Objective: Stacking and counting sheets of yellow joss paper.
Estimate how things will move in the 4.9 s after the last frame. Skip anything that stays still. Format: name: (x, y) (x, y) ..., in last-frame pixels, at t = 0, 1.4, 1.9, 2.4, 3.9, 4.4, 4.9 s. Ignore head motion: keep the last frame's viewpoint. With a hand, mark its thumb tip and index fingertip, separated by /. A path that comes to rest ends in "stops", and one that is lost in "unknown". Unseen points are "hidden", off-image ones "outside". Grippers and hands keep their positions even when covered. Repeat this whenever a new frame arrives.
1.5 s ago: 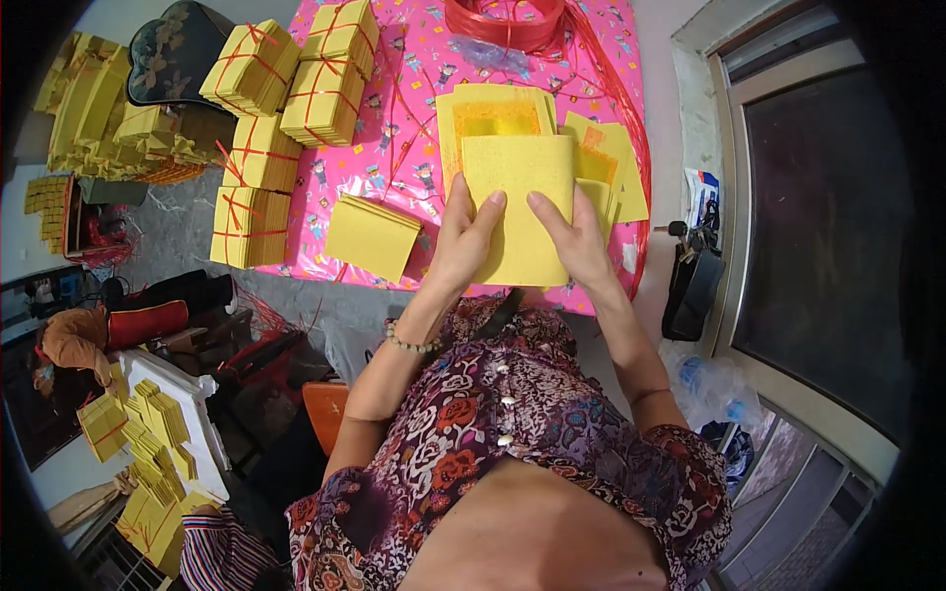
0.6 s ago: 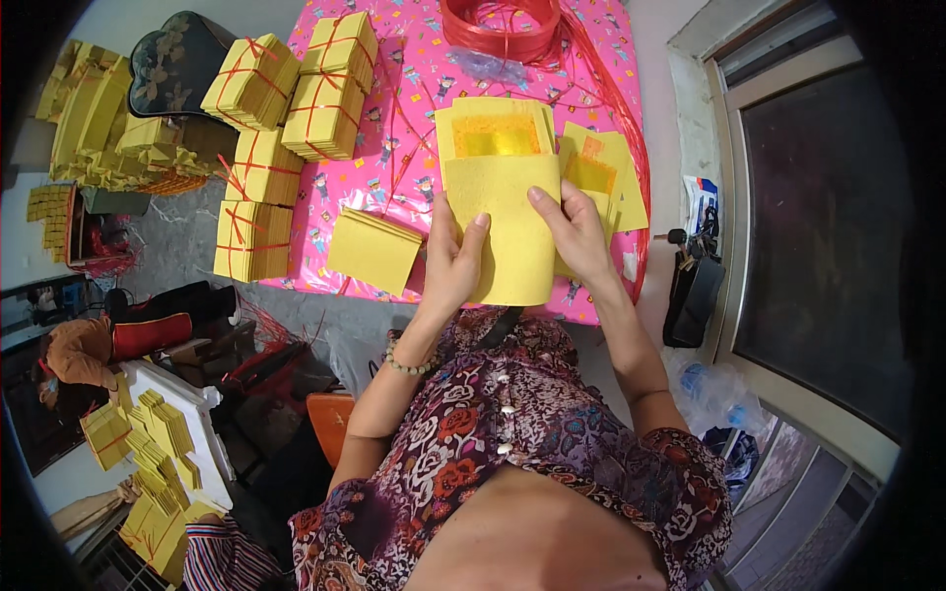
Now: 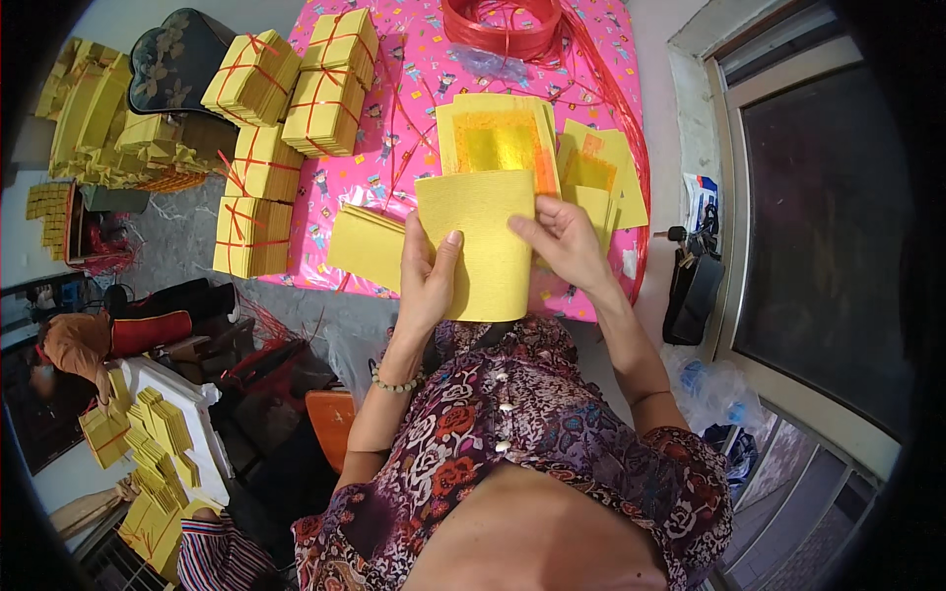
folded yellow joss paper: (477, 244) (410, 306) (365, 256) (376, 249) stops
left hand: (456, 231)/(444, 199) (392, 306)/(378, 280) (346, 263)/(339, 254) (360, 257)/(356, 253) (464, 255)/(453, 229) unknown
right hand: (513, 217)/(504, 218) (442, 278)/(436, 270) (554, 208)/(552, 199) (543, 248)/(545, 210) (540, 233)/(541, 230) stops

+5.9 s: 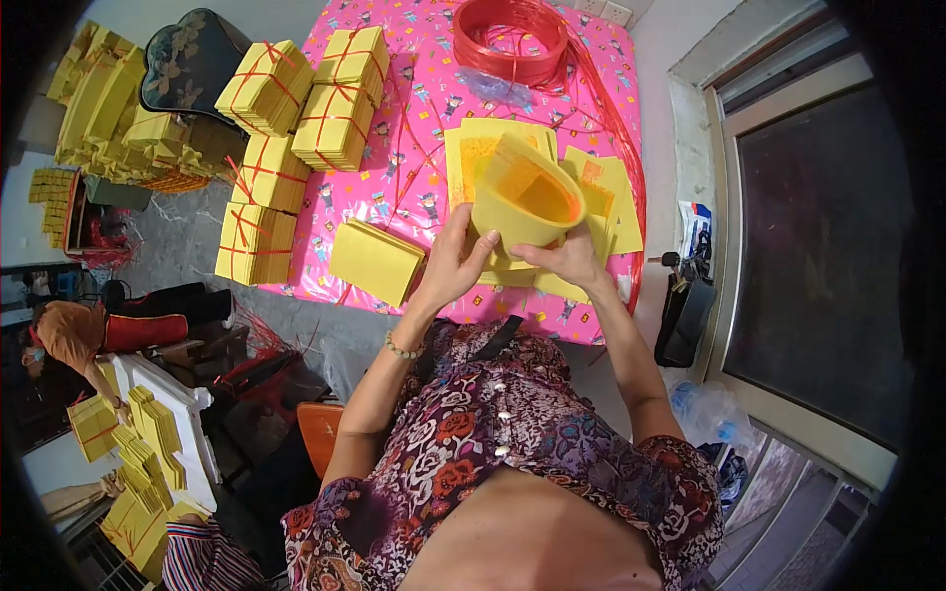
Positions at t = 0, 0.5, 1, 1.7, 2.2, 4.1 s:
folded yellow joss paper: (526, 197) (518, 218) (520, 225) (521, 236) (507, 263) (368, 273)
left hand: (494, 235)/(488, 213) (500, 214)/(489, 176) (494, 203)/(501, 193) (498, 229)/(494, 207) (481, 251)/(476, 225) (359, 287)/(354, 277)
right hand: (512, 253)/(525, 196) (523, 222)/(529, 193) (531, 214)/(528, 195) (526, 230)/(533, 201) (547, 206)/(532, 206) (380, 264)/(396, 228)

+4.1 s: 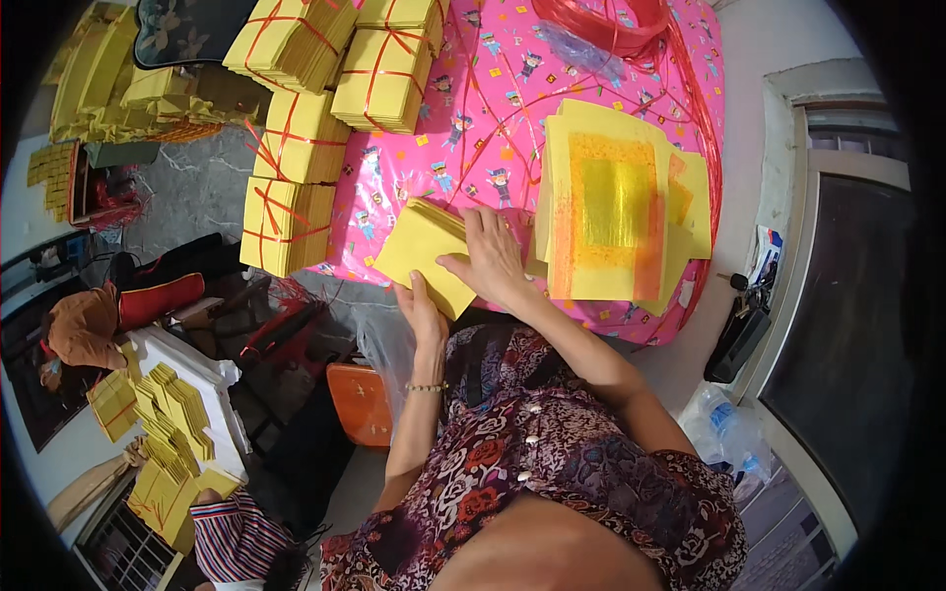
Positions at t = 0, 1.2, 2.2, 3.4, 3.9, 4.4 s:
stack of folded yellow joss paper: (432, 245) (435, 256) (607, 206) (626, 205) stops
left hand: (414, 272)/(406, 257) (408, 271)/(422, 257) (576, 254)/(546, 160) (581, 262)/(569, 181) stops
right hand: (446, 255)/(466, 213) (439, 280)/(467, 237) (597, 261)/(660, 187) (724, 223)/(705, 180) (702, 204)/(683, 178) (654, 306)/(684, 295)

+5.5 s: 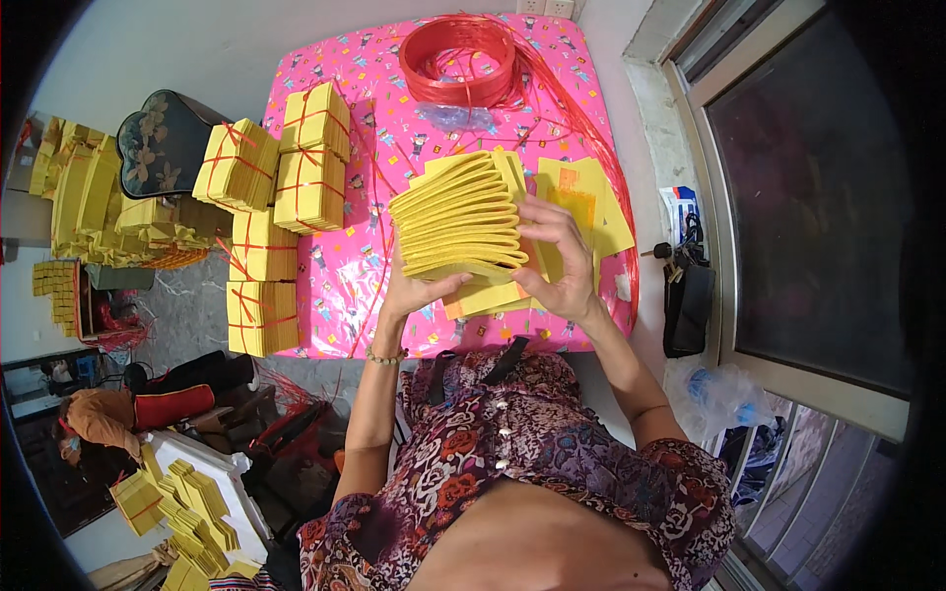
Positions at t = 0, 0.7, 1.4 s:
stack of folded yellow joss paper: (458, 217) (458, 218) (450, 269)
left hand: (468, 280)/(444, 228) (467, 279)/(443, 226) (441, 292)/(433, 253)
right hand: (509, 272)/(522, 229) (527, 235)/(516, 179) (493, 280)/(500, 200)

